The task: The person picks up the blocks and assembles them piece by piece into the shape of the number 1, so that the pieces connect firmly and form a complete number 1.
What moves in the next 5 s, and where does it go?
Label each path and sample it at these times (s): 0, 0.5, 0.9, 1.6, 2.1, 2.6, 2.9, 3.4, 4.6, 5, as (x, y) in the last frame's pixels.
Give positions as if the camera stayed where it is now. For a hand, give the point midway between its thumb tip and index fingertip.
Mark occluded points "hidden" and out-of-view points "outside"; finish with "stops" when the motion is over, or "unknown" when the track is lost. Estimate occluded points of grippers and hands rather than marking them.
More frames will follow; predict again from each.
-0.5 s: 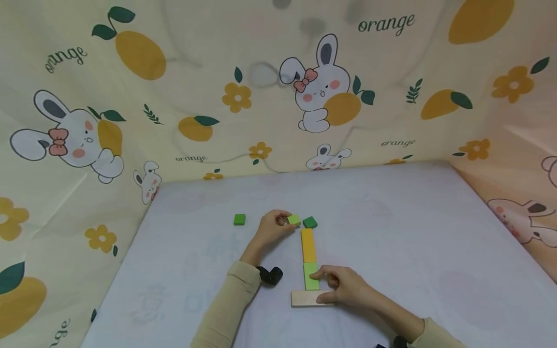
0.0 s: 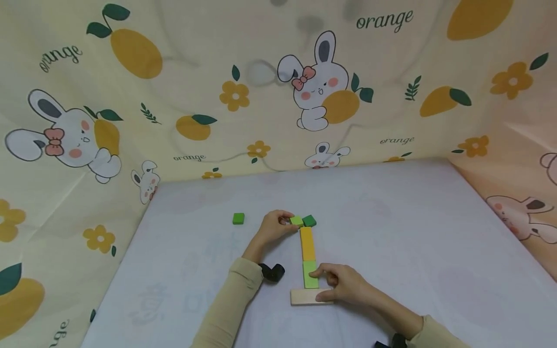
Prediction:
left hand: (301, 222) (302, 224) (302, 222) (293, 220) (273, 218) (253, 213) (245, 214) (243, 217) (247, 218) (252, 220)

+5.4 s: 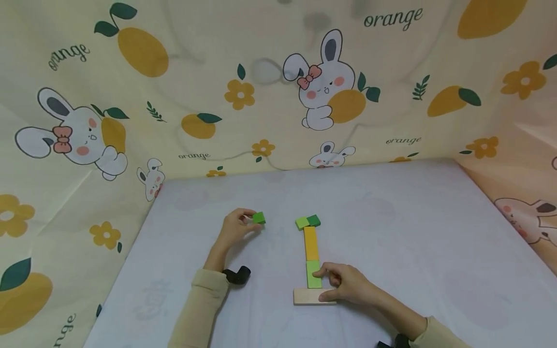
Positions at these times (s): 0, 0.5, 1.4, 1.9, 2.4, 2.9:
medium green square block: (259, 217) (266, 219) (279, 223) (284, 224) (289, 225) (292, 225)
left hand: (263, 220) (270, 222) (284, 224) (289, 226) (294, 228) (296, 229)

